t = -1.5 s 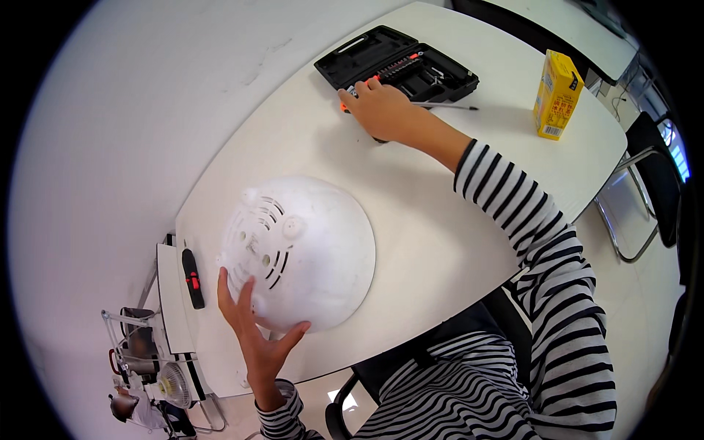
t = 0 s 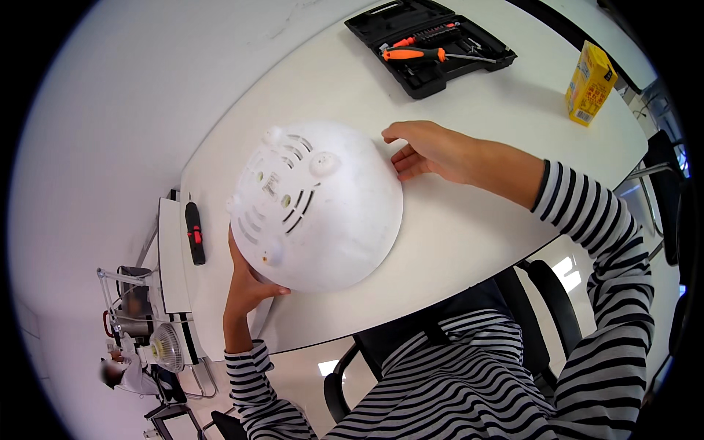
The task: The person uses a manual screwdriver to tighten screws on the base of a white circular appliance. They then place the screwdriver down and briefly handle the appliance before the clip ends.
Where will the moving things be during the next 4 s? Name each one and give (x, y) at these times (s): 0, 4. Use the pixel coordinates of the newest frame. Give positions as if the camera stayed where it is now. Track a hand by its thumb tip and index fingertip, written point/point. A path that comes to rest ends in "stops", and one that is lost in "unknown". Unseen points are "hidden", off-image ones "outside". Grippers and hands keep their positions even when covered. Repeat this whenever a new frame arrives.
left hand: (292, 293)/(240, 219) (353, 272)/(265, 212)

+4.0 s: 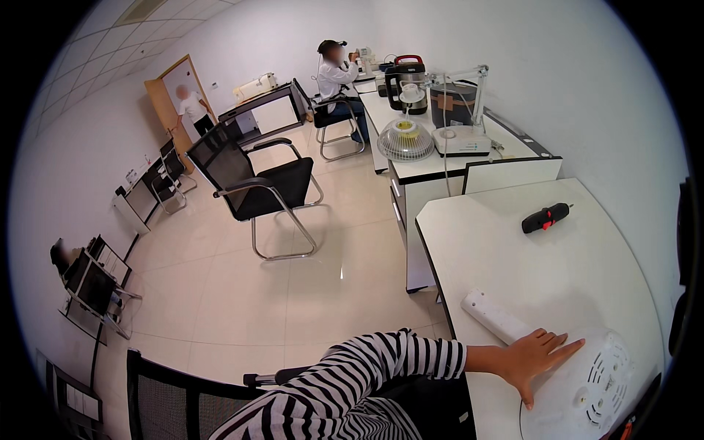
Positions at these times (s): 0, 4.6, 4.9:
left hand: (515, 416)/(577, 338) (480, 371)/(496, 365) (415, 438)/(423, 434)

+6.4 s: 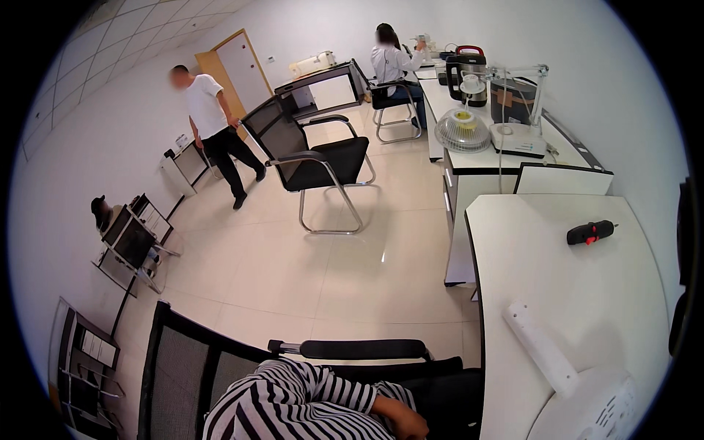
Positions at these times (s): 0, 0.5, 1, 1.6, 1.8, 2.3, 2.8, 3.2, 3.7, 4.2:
left hand: outside outside (374, 436)/(393, 433) (368, 437)/(388, 433) (366, 437)/(387, 434) (365, 439)/(383, 437) outside/(386, 438) (369, 380)/(372, 376) (356, 359)/(353, 362) (371, 352)/(366, 353)

